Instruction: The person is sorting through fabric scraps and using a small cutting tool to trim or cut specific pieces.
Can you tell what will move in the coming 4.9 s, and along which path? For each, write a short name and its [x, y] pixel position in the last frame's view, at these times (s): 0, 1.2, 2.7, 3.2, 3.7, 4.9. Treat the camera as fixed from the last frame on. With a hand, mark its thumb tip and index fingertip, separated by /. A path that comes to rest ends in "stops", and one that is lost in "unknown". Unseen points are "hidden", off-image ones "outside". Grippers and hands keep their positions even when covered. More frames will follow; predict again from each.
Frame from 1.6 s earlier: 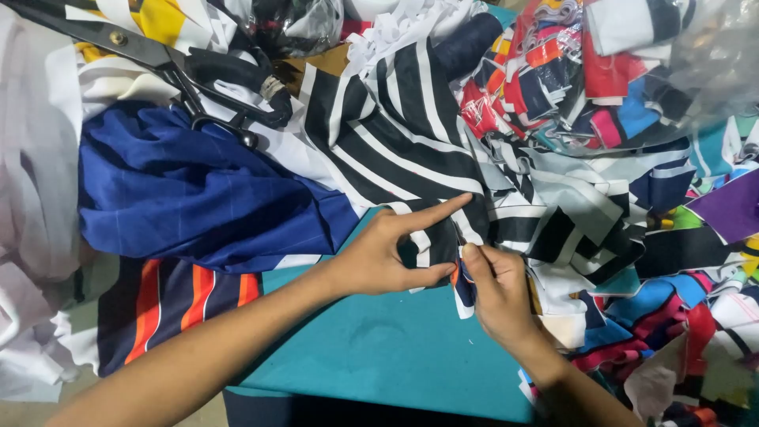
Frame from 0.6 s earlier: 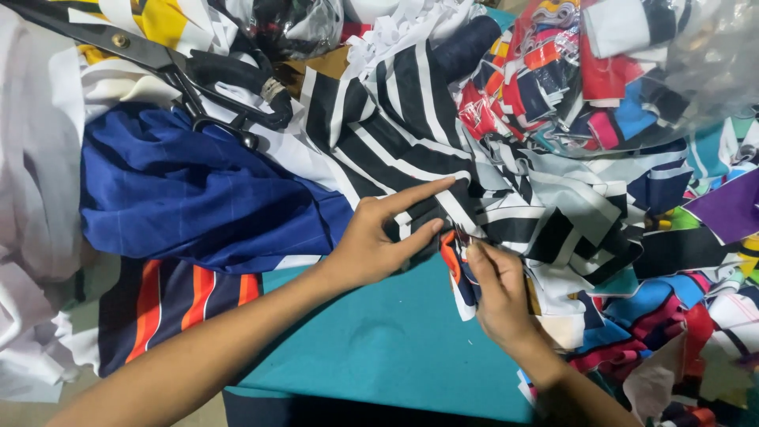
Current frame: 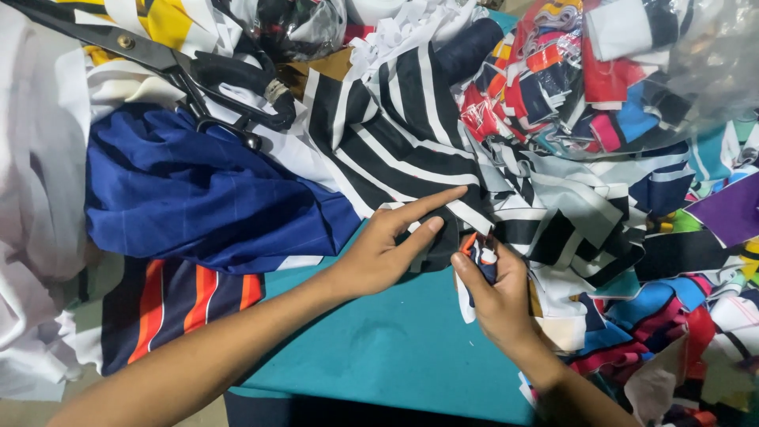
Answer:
black and white striped fabric: [401, 154] [402, 146] [415, 163] [415, 165] [415, 166] [418, 172]
small thread snips: [489, 247] [474, 258] [470, 251] stops
navy, orange and white fabric scrap: [477, 267] [468, 302] [464, 292] stops
left hand: [434, 221]/[460, 190] [421, 192]/[418, 145] [450, 258]/[462, 177] [451, 263]/[461, 182] [451, 267]/[464, 185] [448, 275]/[465, 193]
right hand: [454, 252]/[458, 266] [466, 262]/[429, 307] [476, 254]/[453, 269] [469, 258]/[433, 264] [468, 261]/[436, 250] [475, 268]/[444, 248]

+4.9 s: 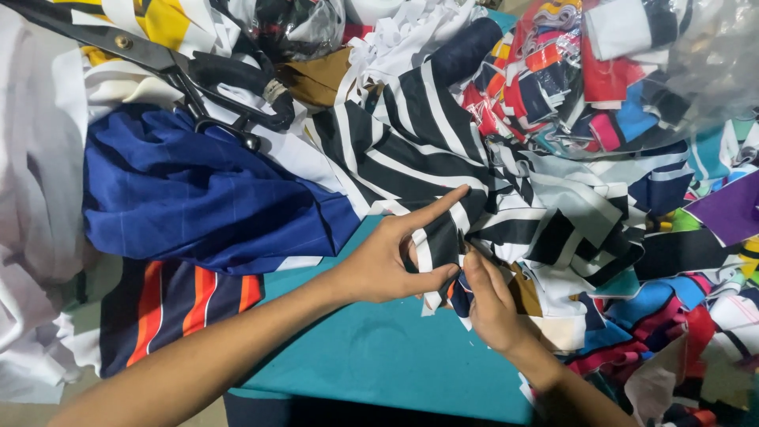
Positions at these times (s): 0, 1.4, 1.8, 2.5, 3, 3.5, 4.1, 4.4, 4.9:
small thread snips: [466, 250] [466, 249] [466, 250] [466, 248] [464, 244] [475, 249] [483, 254] [480, 263] [462, 249]
navy, orange and white fabric scrap: [460, 293] [460, 291] [461, 290] [460, 290] [460, 287] [464, 273] [469, 284] [462, 282] [451, 284]
left hand: [445, 274]/[461, 192] [446, 280]/[468, 199] [445, 281]/[472, 200] [445, 284]/[472, 198] [443, 276]/[466, 195] [436, 224]/[460, 185] [430, 212]/[437, 170] [439, 230]/[452, 186] [441, 237]/[456, 187]
right hand: [472, 266]/[441, 247] [473, 259]/[436, 246] [473, 249]/[435, 247] [473, 249]/[439, 257] [473, 253]/[449, 270] [444, 253]/[452, 278] [486, 262]/[457, 260] [486, 264]/[450, 241] [463, 237]/[434, 264]

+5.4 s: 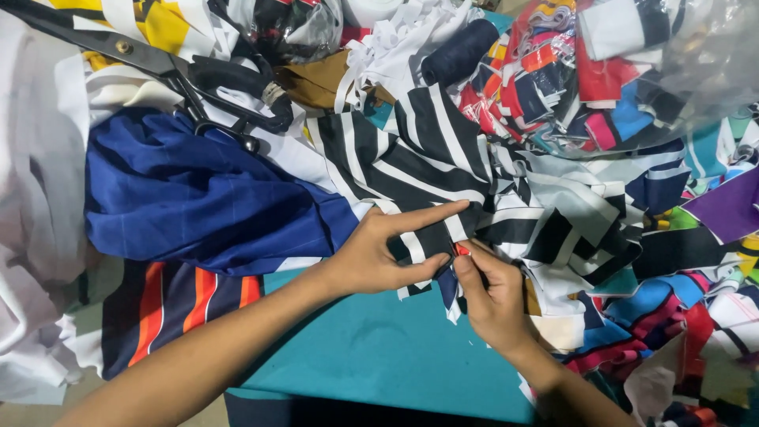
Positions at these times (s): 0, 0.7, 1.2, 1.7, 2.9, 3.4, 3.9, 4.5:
small thread snips: [463, 255] [464, 254] [465, 256] [465, 256] [466, 243] [488, 253] [493, 251] [468, 246]
navy, orange and white fabric scrap: [451, 286] [453, 288] [454, 289] [455, 290] [456, 277] [473, 268] [477, 265] [456, 282]
left hand: [443, 251]/[462, 197] [444, 261]/[468, 202] [447, 268]/[468, 207] [444, 270]/[470, 213] [444, 223]/[453, 177] [445, 234]/[446, 164] [433, 211]/[449, 187] [446, 241]/[457, 198]
right hand: [463, 255]/[440, 263] [466, 258]/[446, 257] [470, 258]/[449, 273] [470, 257]/[452, 279] [466, 247]/[444, 249] [450, 254]/[453, 255] [455, 254]/[456, 260] [474, 251]/[445, 243]

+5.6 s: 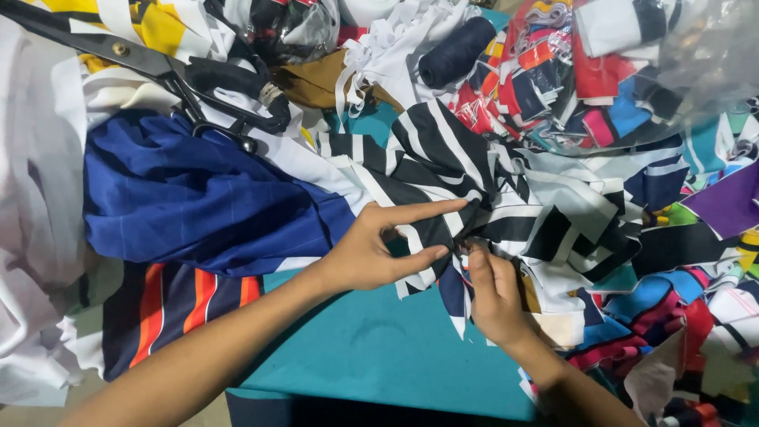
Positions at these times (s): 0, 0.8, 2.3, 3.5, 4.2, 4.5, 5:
left hand: [448, 248]/[466, 201] [454, 252]/[473, 200] [456, 257]/[473, 201] [452, 259]/[472, 203] [452, 266]/[476, 209] [453, 268]/[476, 213] [453, 273]/[477, 218]
right hand: [485, 254]/[473, 288] [469, 256]/[449, 271] [465, 261]/[451, 259] [466, 260]/[448, 250] [466, 260]/[448, 265] [467, 260]/[450, 273] [467, 259]/[453, 279]

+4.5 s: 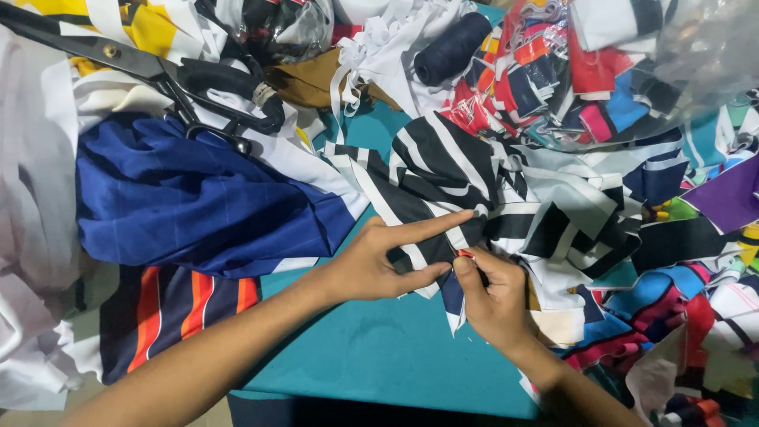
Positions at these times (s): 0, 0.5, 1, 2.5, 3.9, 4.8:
navy, orange and white fabric scrap: [453, 292] [453, 292] [454, 292] [468, 278] [444, 287] [448, 284]
left hand: [448, 267]/[470, 212] [449, 273]/[472, 216] [448, 275]/[474, 216] [436, 220]/[442, 176] [441, 243]/[455, 205] [441, 244]/[456, 205]
right hand: [465, 259]/[448, 272] [464, 258]/[451, 278] [466, 257]/[452, 277] [442, 255]/[457, 280] [465, 255]/[441, 260] [459, 254]/[444, 246]

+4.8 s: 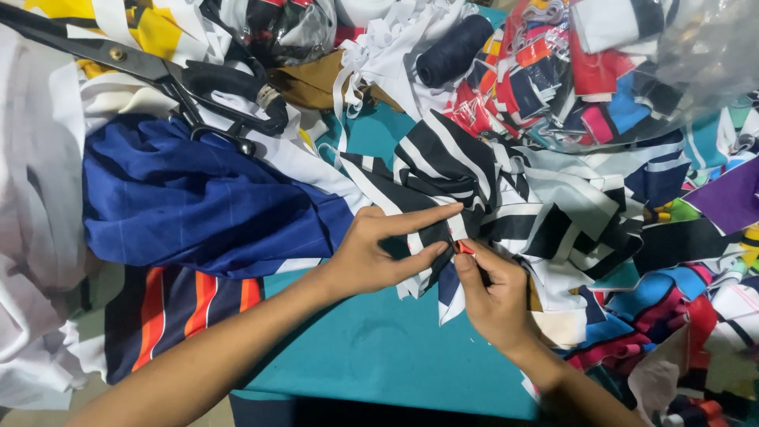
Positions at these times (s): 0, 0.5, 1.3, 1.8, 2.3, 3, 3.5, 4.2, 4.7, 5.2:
small thread snips: [463, 251] [463, 253] [463, 254] [462, 254] [464, 254] [466, 256] [467, 255] [473, 251] [489, 254] [467, 240]
navy, orange and white fabric scrap: [449, 285] [450, 286] [451, 288] [452, 290] [452, 291] [454, 293] [456, 294] [466, 284] [474, 281] [453, 277]
left hand: [443, 245]/[458, 205] [449, 248]/[460, 205] [452, 255]/[463, 210] [452, 259]/[464, 214] [449, 262]/[463, 215] [450, 268]/[467, 219] [448, 270]/[468, 220] [440, 243]/[461, 188] [403, 190]/[418, 171] [435, 220]/[441, 188]
right hand: [461, 254]/[446, 246] [465, 257]/[449, 246] [463, 256]/[447, 247] [465, 258]/[449, 253] [469, 258]/[450, 261] [472, 259]/[453, 272] [472, 258]/[455, 279] [438, 248]/[449, 275] [467, 256]/[450, 254] [473, 249]/[444, 235]

